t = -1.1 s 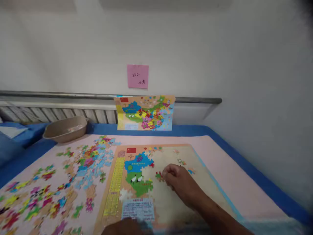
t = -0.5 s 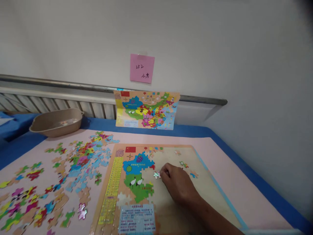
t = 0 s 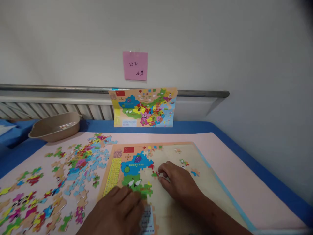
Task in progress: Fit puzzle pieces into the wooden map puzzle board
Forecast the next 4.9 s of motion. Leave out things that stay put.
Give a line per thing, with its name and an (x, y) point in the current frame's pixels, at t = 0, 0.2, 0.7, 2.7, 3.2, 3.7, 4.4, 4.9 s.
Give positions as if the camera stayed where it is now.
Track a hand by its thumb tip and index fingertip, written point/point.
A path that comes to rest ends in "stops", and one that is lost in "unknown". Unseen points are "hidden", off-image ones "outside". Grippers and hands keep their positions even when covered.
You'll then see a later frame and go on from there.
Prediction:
left hand: (139, 211)/(142, 208) (143, 185)/(150, 179) (144, 172)/(153, 173) (141, 164)/(153, 167) (143, 164)/(152, 168) (143, 161)/(150, 166) (144, 166)/(153, 169) (148, 167)/(151, 172)

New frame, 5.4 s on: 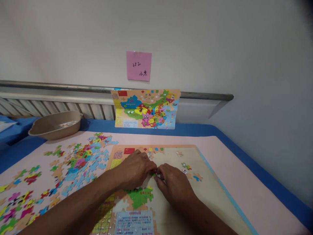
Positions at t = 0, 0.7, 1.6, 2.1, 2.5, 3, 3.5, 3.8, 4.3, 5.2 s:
right hand: (160, 177)/(159, 177) (159, 180)/(154, 175) (159, 179)/(155, 178) (160, 180)/(157, 177) (158, 178)/(156, 176) (157, 182)/(153, 173) (157, 175)/(154, 174) (157, 173)/(155, 175) (159, 179)/(154, 177) (159, 190)/(154, 179)

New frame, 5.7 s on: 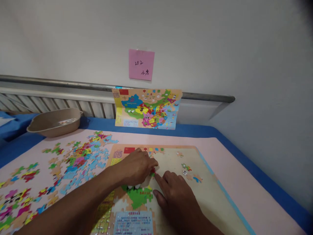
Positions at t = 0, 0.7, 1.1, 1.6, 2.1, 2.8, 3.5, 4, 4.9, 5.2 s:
right hand: (158, 190)/(155, 177) (160, 183)/(155, 175) (160, 183)/(155, 176) (157, 185)/(154, 177) (156, 190)/(152, 178) (157, 186)/(152, 180) (160, 184)/(154, 179) (159, 176)/(159, 179) stops

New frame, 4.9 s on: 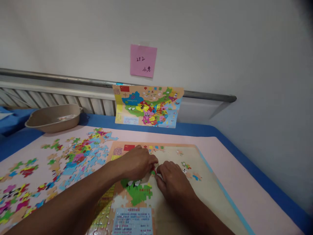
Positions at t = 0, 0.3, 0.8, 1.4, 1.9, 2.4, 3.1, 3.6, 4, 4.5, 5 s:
left hand: (150, 165)/(150, 169) (151, 166)/(152, 169) (147, 170)/(152, 172) (148, 169)/(153, 173) (148, 171)/(153, 174) (148, 170)/(152, 173) (148, 172)/(151, 175) (147, 172)/(153, 175) (144, 170)/(154, 173) (148, 172)/(154, 175) (146, 172)/(155, 174)

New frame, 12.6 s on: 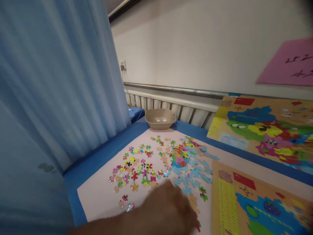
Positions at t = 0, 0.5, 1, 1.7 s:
small red puzzle piece: (153, 178) (152, 166) (162, 169) outside
left hand: (177, 203)/(174, 203) (147, 168)/(150, 170) (156, 170)/(162, 172) outside

